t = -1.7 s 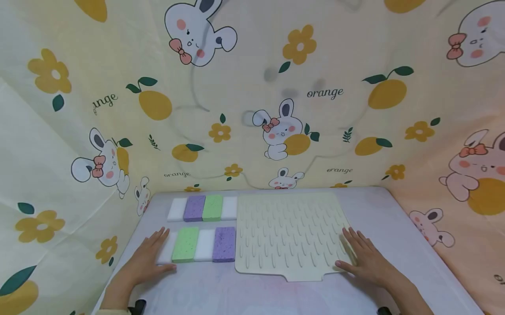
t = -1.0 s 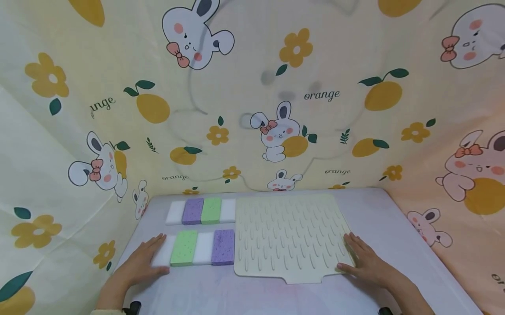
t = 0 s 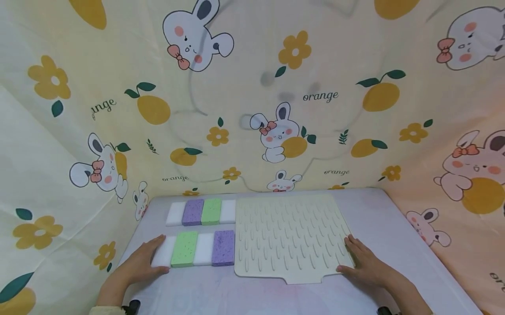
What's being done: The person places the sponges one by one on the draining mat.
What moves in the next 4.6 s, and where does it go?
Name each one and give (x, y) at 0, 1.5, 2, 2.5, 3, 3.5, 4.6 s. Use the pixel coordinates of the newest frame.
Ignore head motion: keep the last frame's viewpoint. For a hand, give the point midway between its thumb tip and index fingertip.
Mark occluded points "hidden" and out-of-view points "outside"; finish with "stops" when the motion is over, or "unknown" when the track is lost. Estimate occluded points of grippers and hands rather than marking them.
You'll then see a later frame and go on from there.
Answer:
white sponge: (164, 251) (170, 240) (190, 234) (212, 230) (230, 227) (247, 223) (272, 218)
left hand: (173, 253) (180, 237) (198, 234) (221, 230) (239, 226) (255, 223) (279, 218)

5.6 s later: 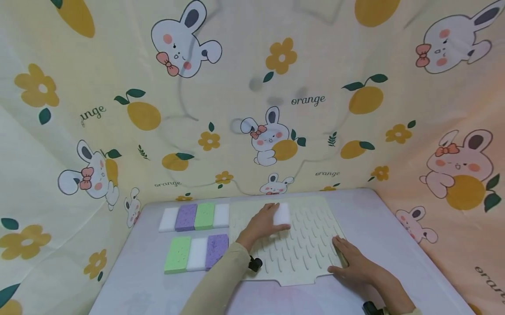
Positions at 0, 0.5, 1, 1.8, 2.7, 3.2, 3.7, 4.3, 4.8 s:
white sponge: (282, 215) (290, 210) (294, 208) stops
left hand: (289, 214) (296, 209) (300, 208) (303, 207) (304, 208) (302, 208) (292, 212) (266, 215) (239, 222)

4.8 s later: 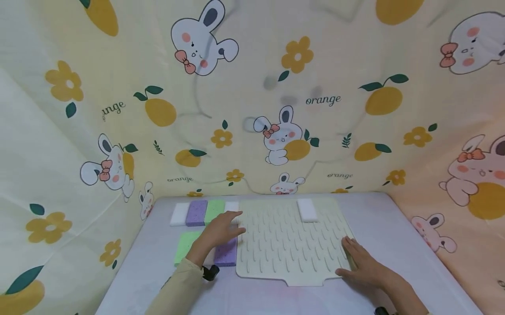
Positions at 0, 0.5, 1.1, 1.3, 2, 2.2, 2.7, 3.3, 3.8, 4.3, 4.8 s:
left hand: (249, 221) (227, 225) (206, 234) (199, 238) (194, 248) (194, 248) (191, 248) (190, 248) (190, 249) (189, 249) (184, 247)

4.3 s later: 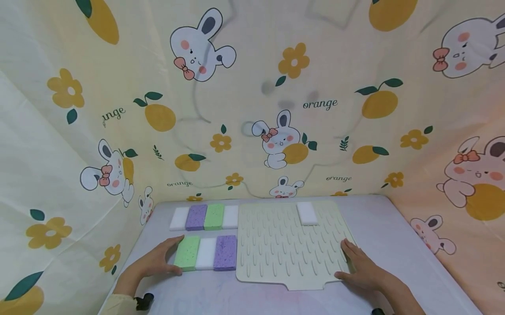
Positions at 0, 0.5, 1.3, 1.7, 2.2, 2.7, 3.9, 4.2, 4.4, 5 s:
green sponge: (187, 253) (182, 251) (189, 240) (202, 236) (214, 231) (226, 227) (249, 222) (254, 221) (259, 220) (271, 219)
left hand: (188, 253) (184, 252) (190, 240) (203, 235) (215, 232) (227, 227) (251, 222) (257, 221) (261, 220) (271, 219)

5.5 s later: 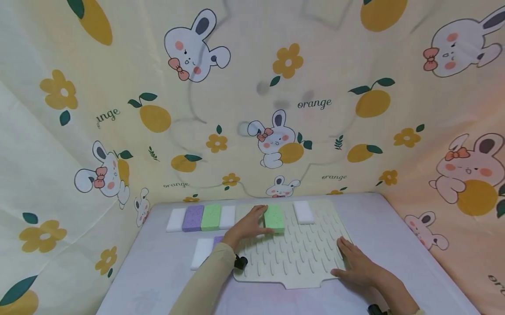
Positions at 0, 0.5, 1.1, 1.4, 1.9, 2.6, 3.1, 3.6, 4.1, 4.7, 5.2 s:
green sponge: (275, 219) (279, 216) (284, 214) stops

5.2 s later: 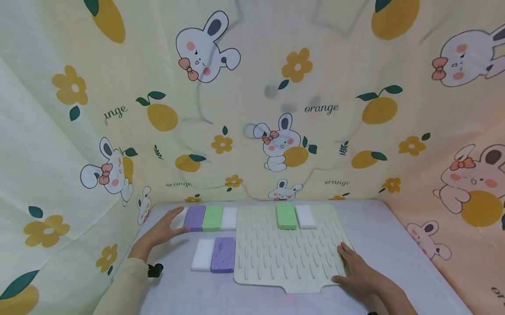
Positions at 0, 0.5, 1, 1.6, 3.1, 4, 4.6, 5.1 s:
white sponge: (179, 219) (179, 219) (179, 219) (179, 219) (177, 219) (184, 214) (206, 212) (225, 216)
left hand: (191, 217) (185, 218) (182, 220) (179, 220) (179, 221) (187, 215) (209, 213) (228, 217)

